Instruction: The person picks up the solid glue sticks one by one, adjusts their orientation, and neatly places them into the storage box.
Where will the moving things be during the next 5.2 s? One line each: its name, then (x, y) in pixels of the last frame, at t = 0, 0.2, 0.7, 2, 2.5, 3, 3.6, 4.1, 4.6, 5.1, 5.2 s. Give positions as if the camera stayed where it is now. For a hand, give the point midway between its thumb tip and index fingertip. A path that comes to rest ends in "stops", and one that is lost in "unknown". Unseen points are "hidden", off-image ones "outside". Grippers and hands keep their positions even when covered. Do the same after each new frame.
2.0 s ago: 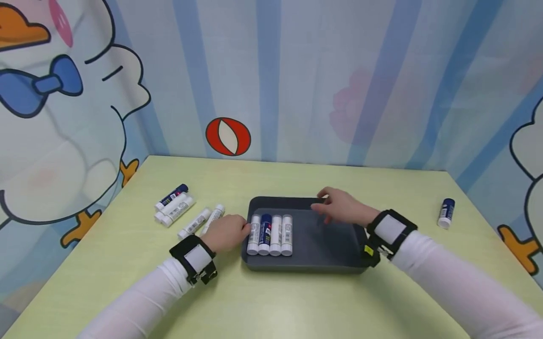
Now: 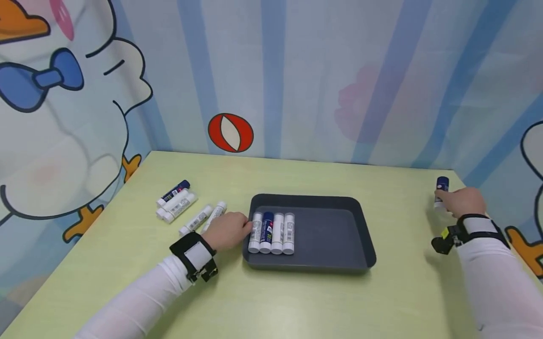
blue glue stick: (437, 191) (429, 178) (395, 175) (306, 235) (300, 234) stops
left hand: (249, 225) (249, 224) (249, 225) (249, 224) (249, 224) (249, 224) (249, 224) (249, 224) (247, 222) (215, 212) (215, 217)

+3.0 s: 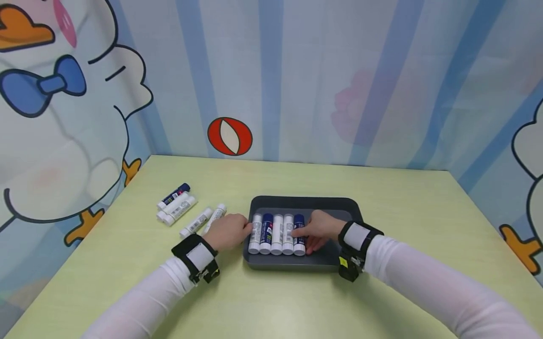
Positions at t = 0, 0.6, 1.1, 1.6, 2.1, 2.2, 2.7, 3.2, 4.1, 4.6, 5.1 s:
white glue stick: (216, 217) (216, 217) (216, 217) (216, 217) (216, 217) (216, 217) (216, 219) (219, 213) (284, 215) (291, 228) (296, 224)
left hand: (249, 225) (249, 226) (248, 226) (247, 224) (215, 214) (215, 219) (216, 226) (219, 222) (273, 220) (285, 228) (277, 215)
right hand: (296, 232) (322, 204) (354, 220) (352, 225) (352, 225) (352, 225) (352, 225) (352, 224) (304, 208) (298, 225) (304, 221)

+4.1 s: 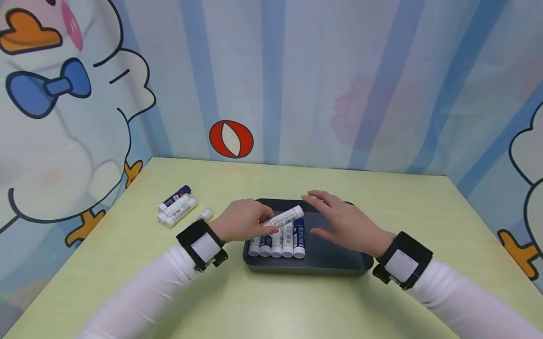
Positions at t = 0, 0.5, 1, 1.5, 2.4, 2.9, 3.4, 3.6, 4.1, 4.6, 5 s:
white glue stick: (284, 218) (291, 230) (296, 226) (322, 216) (312, 238) (310, 238) (314, 240) (314, 240) (322, 240) (312, 238) (311, 239)
left hand: (274, 223) (286, 231) (277, 217) (249, 223) (249, 227) stops
right hand: (304, 211) (298, 228) (304, 224) (320, 219) (309, 240) (306, 239) (326, 213) (330, 222) (318, 236) (308, 234) (307, 233)

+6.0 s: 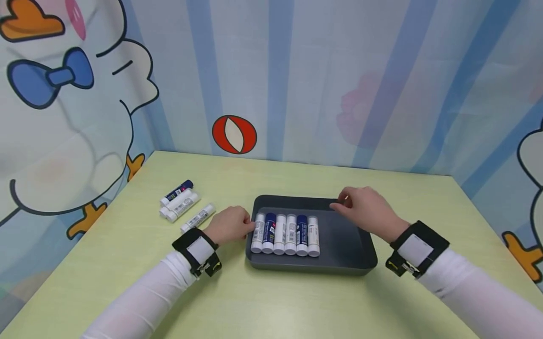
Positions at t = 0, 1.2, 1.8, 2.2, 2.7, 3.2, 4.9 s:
white glue stick: (198, 218) (198, 218) (198, 218) (206, 214) (213, 211) (277, 201) (326, 243)
left hand: (251, 224) (250, 222) (211, 203) (209, 216) (219, 207) (275, 193) (324, 224)
right hand: (330, 205) (356, 225) stops

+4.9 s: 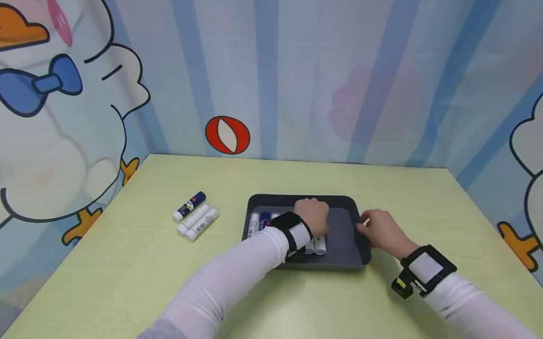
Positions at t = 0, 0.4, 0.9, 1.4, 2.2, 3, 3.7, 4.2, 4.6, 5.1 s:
blue glue stick: (189, 206) (189, 206) (189, 206) (189, 206) (189, 206) (220, 224) (216, 225) (211, 219) (229, 201) (280, 195)
left hand: (318, 221) (320, 222) (320, 222) (321, 218) (235, 181) (225, 217) (224, 220) (220, 213) (234, 196) (277, 184)

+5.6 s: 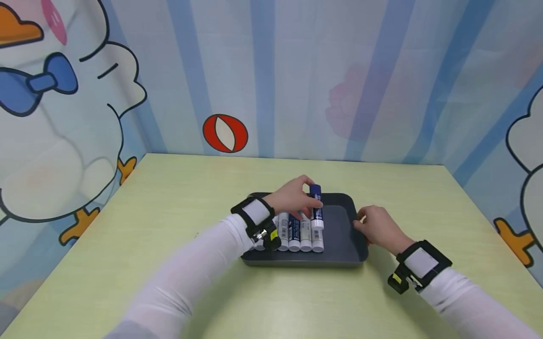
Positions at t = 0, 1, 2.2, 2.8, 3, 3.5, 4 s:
blue glue stick: (316, 207) (328, 240) (328, 239) (327, 238) (327, 238) (327, 238) (326, 232)
left hand: (314, 192) (329, 217) (327, 212) (325, 214) (325, 215) (325, 214) (303, 199)

